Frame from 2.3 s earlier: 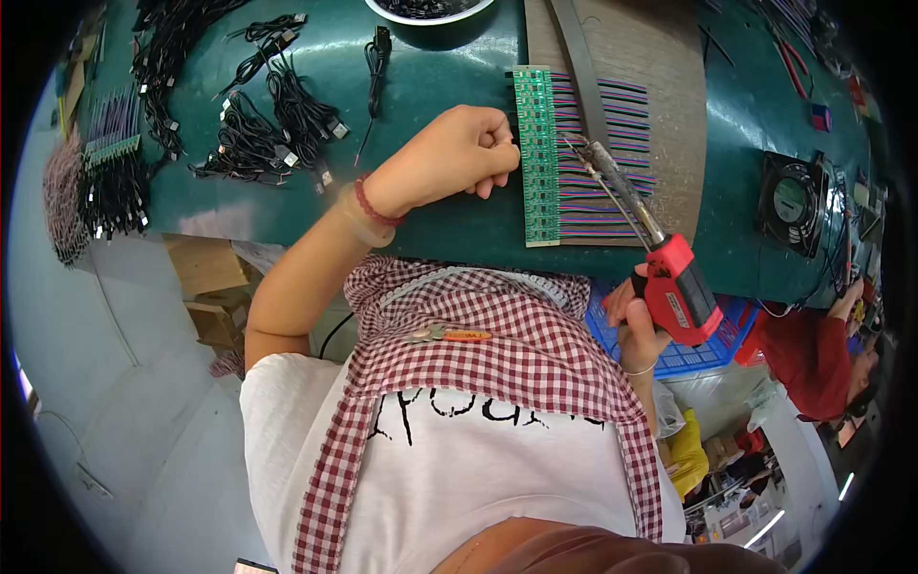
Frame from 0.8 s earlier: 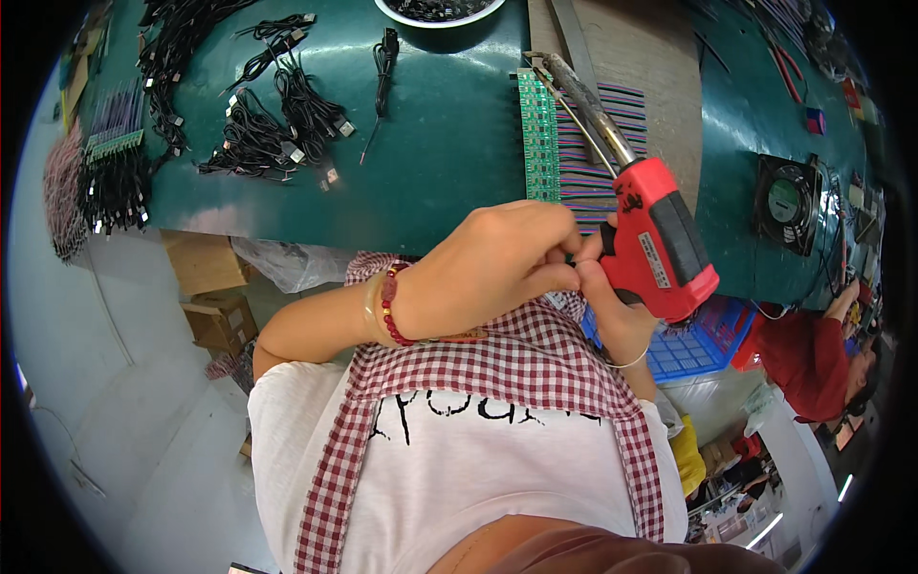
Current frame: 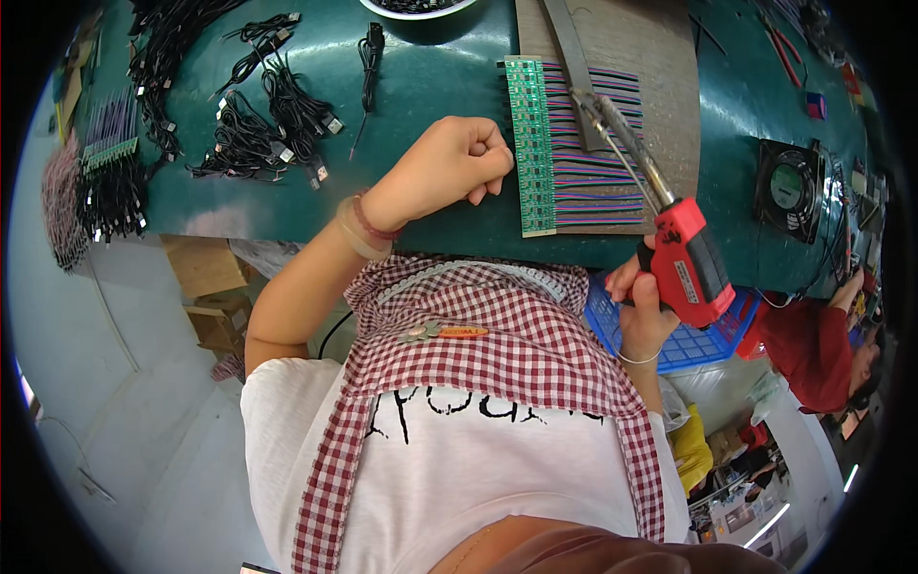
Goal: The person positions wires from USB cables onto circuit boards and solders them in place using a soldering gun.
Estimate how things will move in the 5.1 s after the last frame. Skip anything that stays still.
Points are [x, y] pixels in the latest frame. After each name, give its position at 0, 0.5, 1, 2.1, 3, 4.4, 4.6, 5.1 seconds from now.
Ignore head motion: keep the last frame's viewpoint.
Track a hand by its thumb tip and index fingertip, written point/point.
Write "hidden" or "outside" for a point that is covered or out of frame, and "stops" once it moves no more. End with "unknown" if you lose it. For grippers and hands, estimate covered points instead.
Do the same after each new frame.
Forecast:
red and black soldering gun: [686, 255] [663, 279] [646, 280] [648, 285] [663, 280] [664, 224] [650, 223] [671, 240]
right hand: [641, 275]/[648, 231] [625, 302]/[631, 258] [604, 304]/[609, 277] [604, 308]/[615, 271] [626, 303]/[631, 261] [576, 256]/[620, 194] [567, 260]/[600, 200] [602, 263]/[623, 221]

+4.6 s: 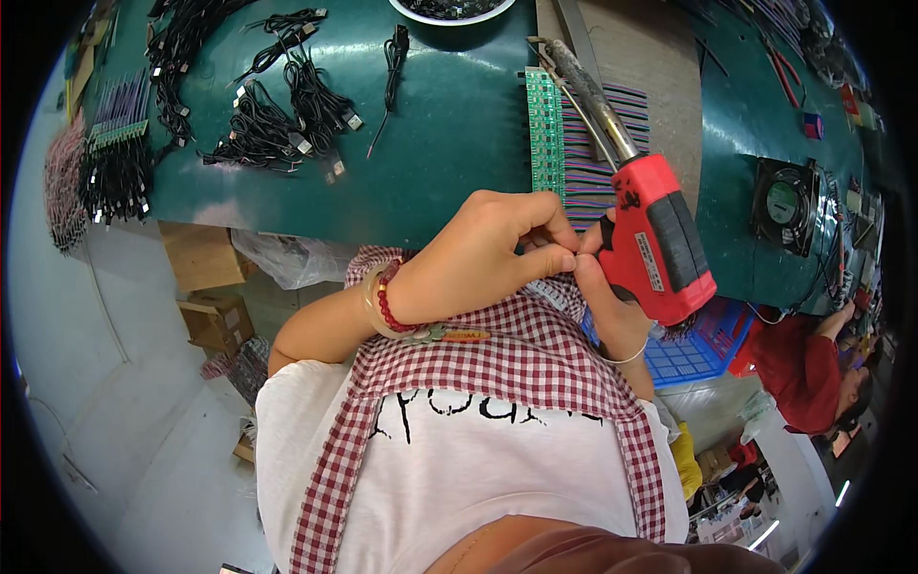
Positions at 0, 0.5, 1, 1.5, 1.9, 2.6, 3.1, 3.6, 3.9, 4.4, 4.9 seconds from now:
red and black soldering gun: [653, 230] [671, 248] [655, 293] [645, 295] [644, 295] [645, 294] [662, 297] [648, 295] [675, 301] [801, 377] [804, 317]
left hand: [569, 263]/[563, 246] [524, 202]/[516, 207] [528, 177]/[514, 186] stops
right hand: [573, 264]/[606, 206] [605, 269]/[626, 230] [615, 315]/[625, 275] [600, 316]/[604, 301] [599, 318]/[603, 301] [604, 316]/[614, 282] [618, 316]/[628, 280] [603, 317]/[617, 282] [633, 316]/[642, 281] [791, 353]/[798, 339] [796, 290]/[796, 285]

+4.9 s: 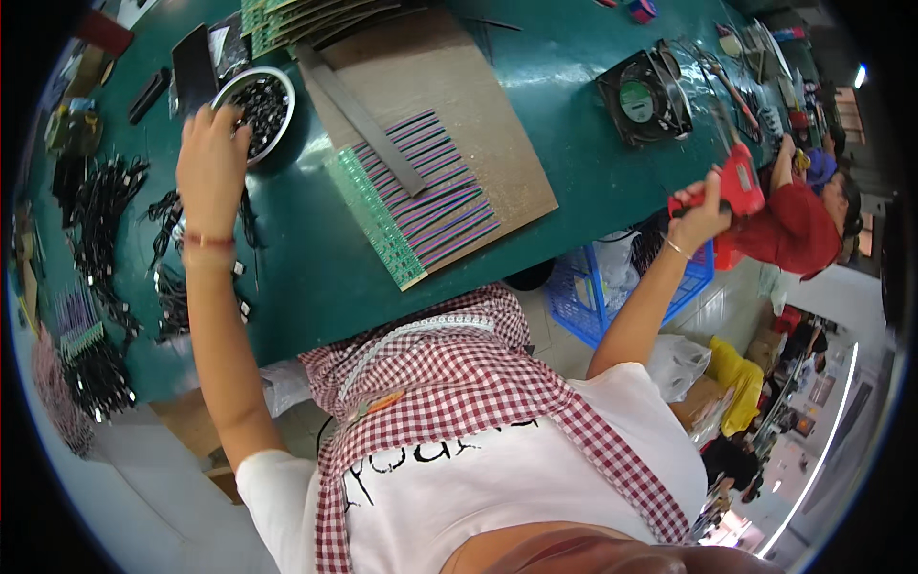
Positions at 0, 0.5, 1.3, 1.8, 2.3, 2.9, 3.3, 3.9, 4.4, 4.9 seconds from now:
red and black soldering gun: [736, 184] [763, 222] [481, 204] [481, 215] [557, 244] [553, 285] [556, 285] [565, 289] [557, 289] [555, 288]
left hand: [243, 120]/[236, 115] [259, 110]/[253, 109] [436, 297]/[417, 276] [426, 298]/[418, 288] [382, 255]/[381, 268] stops
right hand: [711, 166]/[710, 161] [741, 214]/[740, 195] [444, 276]/[446, 233] [439, 286]/[444, 226] [520, 286]/[518, 244] [529, 327]/[523, 306] [527, 329]/[528, 313] [533, 333]/[532, 312] [529, 327]/[526, 313] [530, 330]/[520, 302]

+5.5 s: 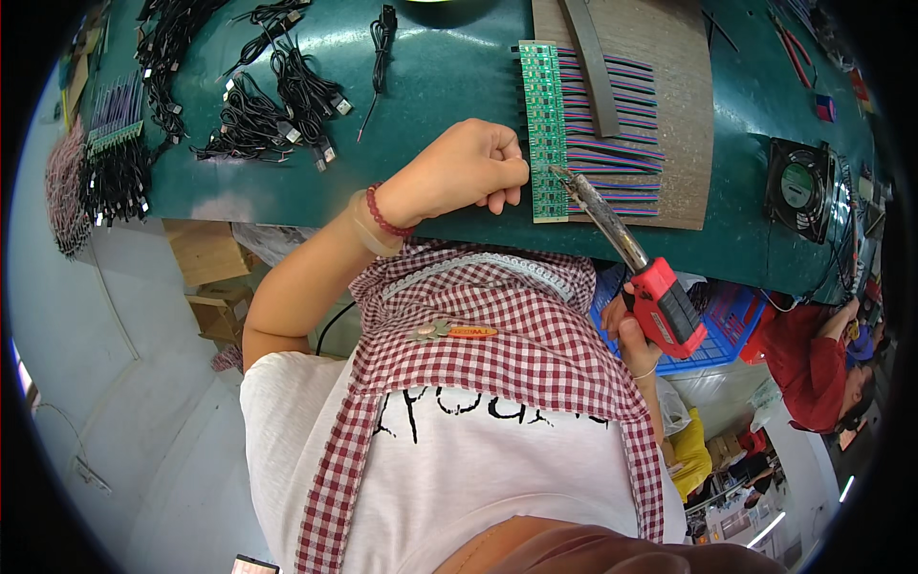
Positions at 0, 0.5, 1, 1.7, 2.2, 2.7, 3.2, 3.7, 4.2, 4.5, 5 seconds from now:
red and black soldering gun: [663, 300] [701, 293] [716, 295] [657, 223] [625, 225] [699, 267] [662, 299] [655, 295] [656, 295] [656, 299] [677, 297]
left hand: [526, 171]/[512, 180] [471, 19]/[450, 25] outside [561, 256]/[558, 241] [544, 257]/[549, 245] [521, 182]/[513, 192] stops
right hand: [622, 324]/[626, 276] [661, 313]/[662, 264] [679, 311]/[682, 260] [568, 258]/[601, 201] [567, 252]/[588, 211] [661, 278]/[669, 240] [623, 321]/[631, 281] [623, 312]/[622, 289] [616, 319]/[622, 282] [614, 319]/[622, 290] [635, 317]/[639, 275]

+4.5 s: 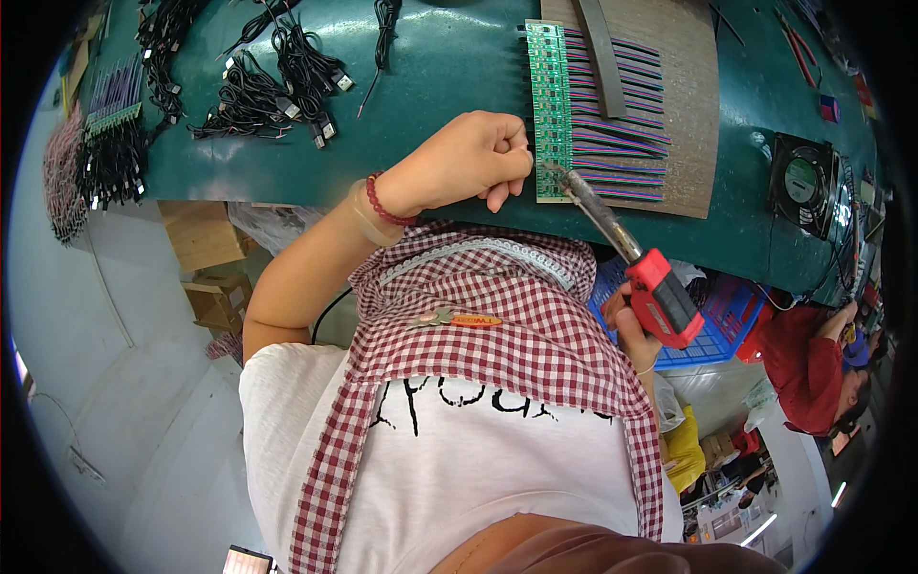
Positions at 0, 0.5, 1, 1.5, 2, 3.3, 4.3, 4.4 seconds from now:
red and black soldering gun: [658, 291] [680, 289] [703, 293] [722, 287] [677, 202] [684, 279] [652, 297] [652, 296]
left hand: [529, 163]/[517, 170] [529, 162]/[515, 170] outside outside [575, 269]/[585, 253] [528, 176]/[515, 186] stops
right hand: [615, 310]/[623, 281] [638, 307]/[642, 265] [660, 304]/[667, 263] [677, 293]/[687, 248] [610, 252]/[629, 184] [634, 297]/[647, 254] [607, 312]/[615, 290] [606, 313]/[615, 292]

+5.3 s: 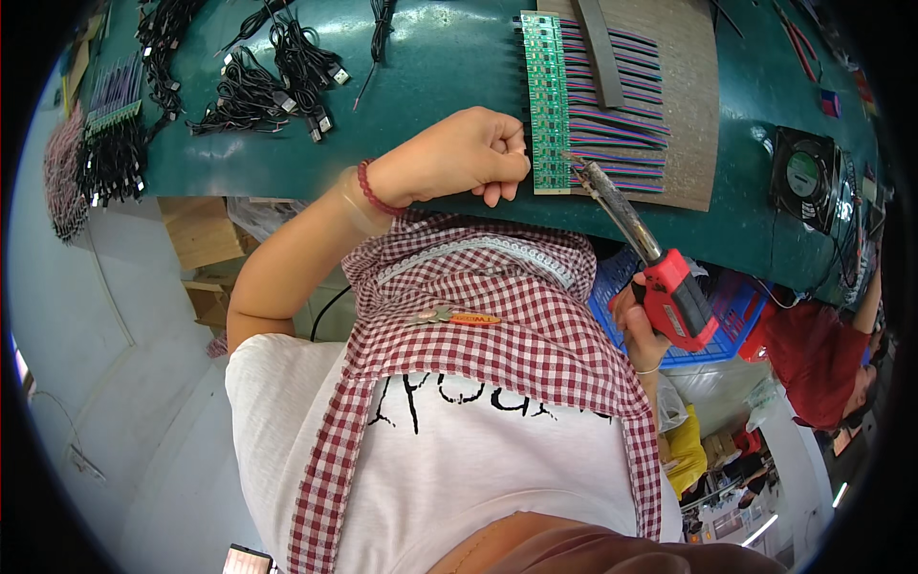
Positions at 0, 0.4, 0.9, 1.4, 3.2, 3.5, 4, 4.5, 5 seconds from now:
red and black soldering gun: [674, 293] [695, 293] [713, 298] [724, 251] [661, 297] [655, 295] [657, 299] [665, 302] [697, 289]
left hand: [526, 167]/[513, 175] [515, 153]/[499, 155] outside [524, 105]/[525, 93] [526, 183]/[511, 186] stops
right hand: [628, 310]/[637, 269] [649, 306]/[657, 265] [668, 304]/[680, 263] [664, 266]/[676, 213] [633, 312]/[630, 286] [609, 320]/[615, 300] [614, 322]/[615, 303] [626, 324]/[628, 280] [658, 316]/[654, 263]

